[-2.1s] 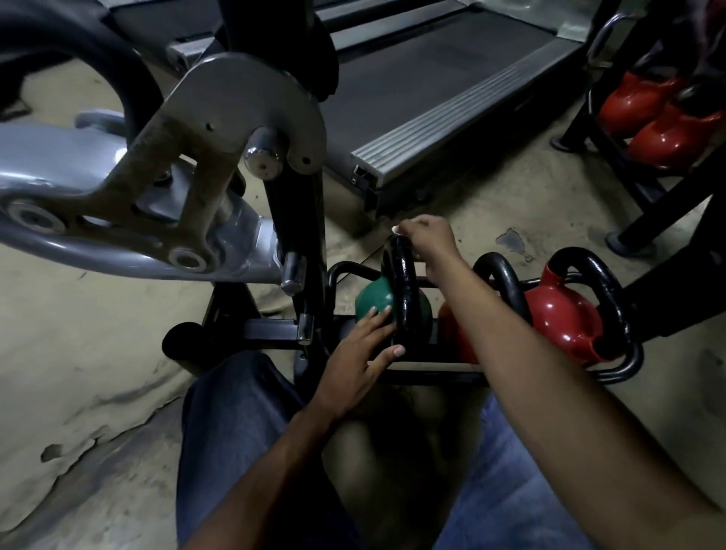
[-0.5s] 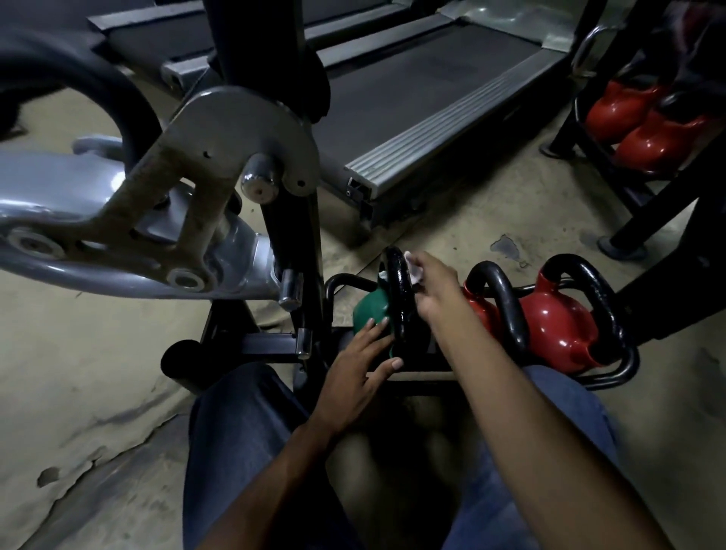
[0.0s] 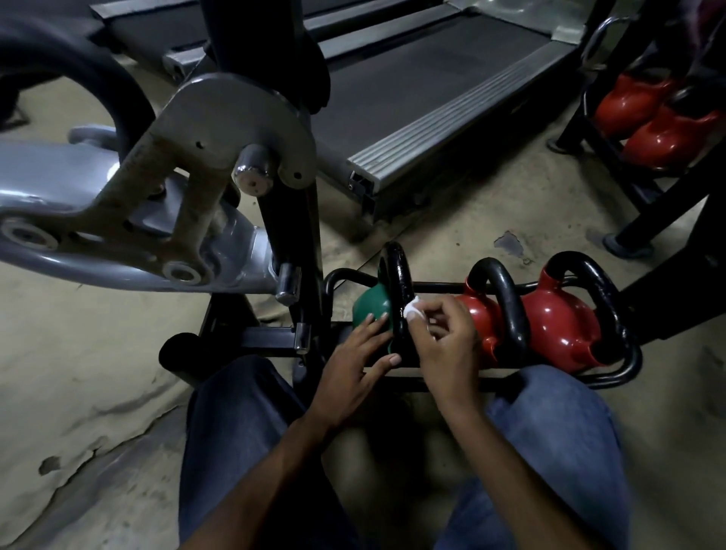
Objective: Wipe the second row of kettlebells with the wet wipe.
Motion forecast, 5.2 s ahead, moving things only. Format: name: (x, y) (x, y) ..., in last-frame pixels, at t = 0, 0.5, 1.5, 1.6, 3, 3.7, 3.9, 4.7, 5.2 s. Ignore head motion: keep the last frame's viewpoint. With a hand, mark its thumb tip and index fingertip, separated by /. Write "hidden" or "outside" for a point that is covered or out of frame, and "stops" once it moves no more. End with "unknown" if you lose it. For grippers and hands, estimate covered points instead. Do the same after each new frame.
white wet wipe: (413, 310) (401, 270) (412, 332) (407, 334) (389, 325) (387, 330) (418, 328) (413, 343) (409, 352)
left hand: (397, 352)/(392, 325) (396, 354)/(390, 326) (397, 360)/(391, 325) (395, 360)/(390, 325) (390, 361)/(388, 323) (394, 361)/(384, 319) (393, 362)/(384, 321) (385, 365)/(378, 318) (385, 368)/(378, 317)
right hand: (412, 311)/(414, 310) (406, 267)/(410, 270) (404, 335)/(408, 325) (408, 342)/(404, 333) (395, 350)/(392, 336) (415, 320)/(396, 313) (420, 326)/(407, 318) (387, 352)/(384, 339) (418, 360)/(414, 360)

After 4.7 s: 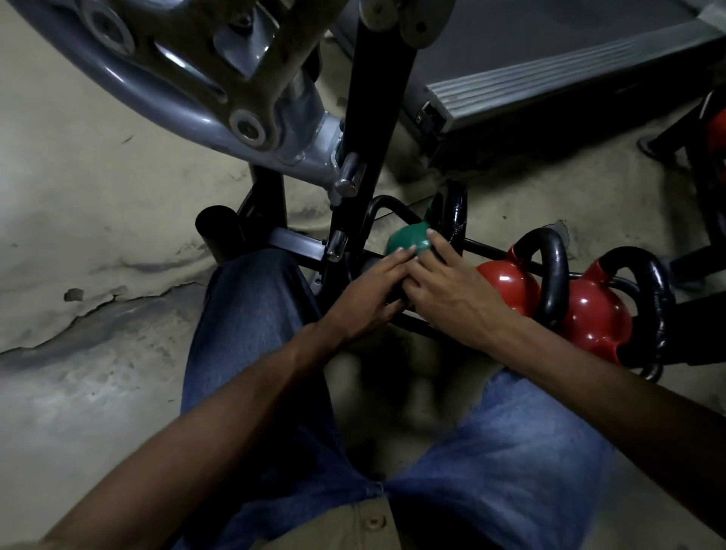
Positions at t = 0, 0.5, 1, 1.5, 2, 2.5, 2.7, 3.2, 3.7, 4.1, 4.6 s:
white wet wipe: (446, 285) (439, 293) (420, 269) (469, 241) (437, 271) (445, 176) (439, 181) (447, 284) (470, 213) (457, 194) (446, 268)
left hand: (408, 300)/(416, 253) (406, 303)/(416, 252) (405, 303)/(418, 260) (425, 296)/(427, 267) (420, 293)/(426, 269) (442, 278)/(433, 265) (438, 287)/(431, 267) (430, 293)/(433, 261) (450, 275)/(463, 215) (452, 276)/(447, 196) (432, 287)/(459, 223)
right hand: (417, 286)/(417, 274) (445, 303)/(441, 302) (442, 265)/(432, 253) (470, 242)/(470, 225) (436, 298)/(430, 284) (452, 174)/(447, 174) (443, 177)/(441, 180) (443, 290)/(443, 275) (464, 196)/(464, 198) (453, 189)/(453, 191) (445, 283)/(438, 274)

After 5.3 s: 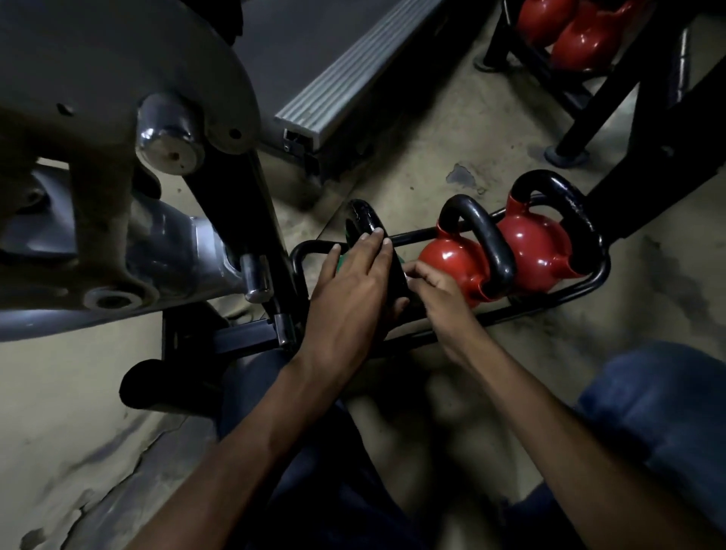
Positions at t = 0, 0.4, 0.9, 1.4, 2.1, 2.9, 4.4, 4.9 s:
white wet wipe: (407, 276) (424, 293) (492, 166) hidden hidden (447, 227) (453, 225) (454, 181)
left hand: (403, 294)/(387, 234) (407, 301)/(386, 243) (529, 277)/(497, 221) (507, 281)/(506, 229) (507, 281)/(510, 225) (509, 282)/(511, 232) (501, 293)/(490, 270) (500, 294)/(485, 271)
right hand: (406, 279)/(391, 278) (430, 287)/(422, 282) (499, 152)/(495, 161) (445, 229)/(439, 224) (446, 195)/(456, 204) (469, 223)/(453, 233) (469, 213)/(454, 219) (449, 195)/(448, 195)

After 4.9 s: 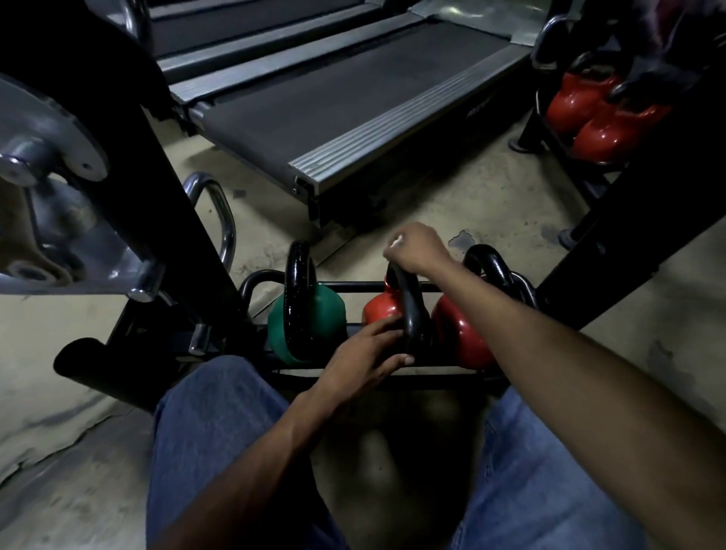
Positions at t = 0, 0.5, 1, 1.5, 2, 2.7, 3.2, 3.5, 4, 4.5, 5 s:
white wet wipe: (396, 242) (425, 279) (404, 244) (405, 280) (392, 278) (406, 284) (409, 288) (400, 247) (399, 313) (396, 296) (400, 301)
right hand: (388, 253)/(390, 253) (418, 267)/(416, 270) (393, 250)/(396, 251) (400, 275)/(404, 272) (410, 281)/(392, 280) (405, 285)/(407, 279) (414, 282)/(398, 282) (401, 246)/(404, 254) (427, 299)/(413, 298) (395, 293)/(396, 286) (417, 301)/(397, 297)

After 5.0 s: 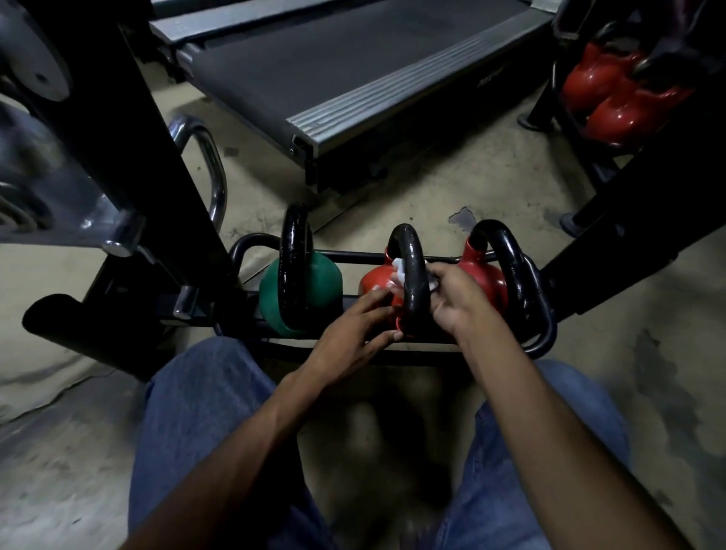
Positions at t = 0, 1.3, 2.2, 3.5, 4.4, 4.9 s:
white wet wipe: (402, 273) (420, 265) (398, 289) (415, 329) (395, 316) (429, 326)
left hand: (399, 333)/(398, 307) (396, 327)/(398, 303) (392, 338)/(398, 301) (391, 335)/(398, 300) (390, 332)/(390, 293) (401, 328)/(392, 291)
right hand: (420, 275)/(399, 269) (419, 262)/(426, 265) (403, 314)/(397, 303) (420, 331)/(417, 330) (407, 332)/(403, 329) (428, 324)/(431, 316)

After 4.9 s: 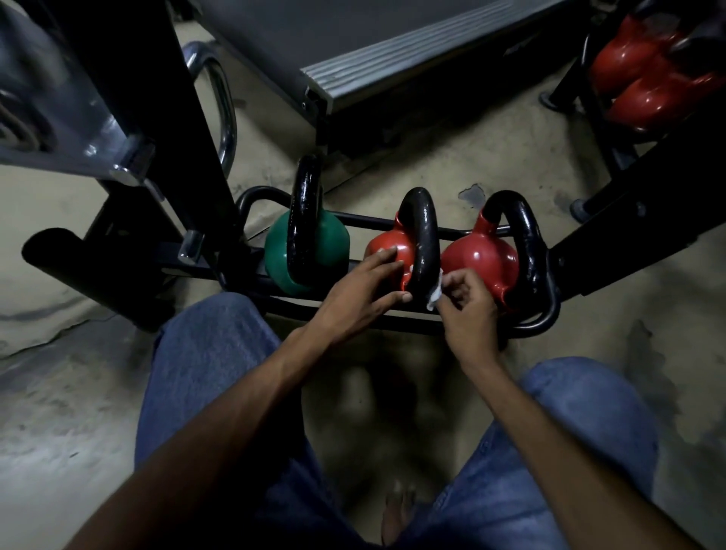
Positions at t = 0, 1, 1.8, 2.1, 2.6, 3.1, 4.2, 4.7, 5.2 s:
white wet wipe: (436, 294) (413, 273) (429, 185) (418, 205) (437, 263) (441, 221) (442, 227) (464, 278) (492, 188)
left hand: (407, 294)/(401, 257) (418, 296)/(406, 262) (417, 295)/(402, 262) (414, 296)/(402, 261) (418, 290)/(417, 268) (421, 289)/(415, 275) (432, 279)/(424, 225) (440, 271)/(431, 227) (549, 274)/(542, 219)
right hand: (435, 293)/(439, 284) (433, 274)/(421, 274) (430, 184)/(428, 194) (416, 200)/(413, 199) (439, 268)/(435, 254) (431, 210)/(425, 212) (441, 220)/(433, 219) (474, 268)/(463, 265) (499, 183)/(492, 187)

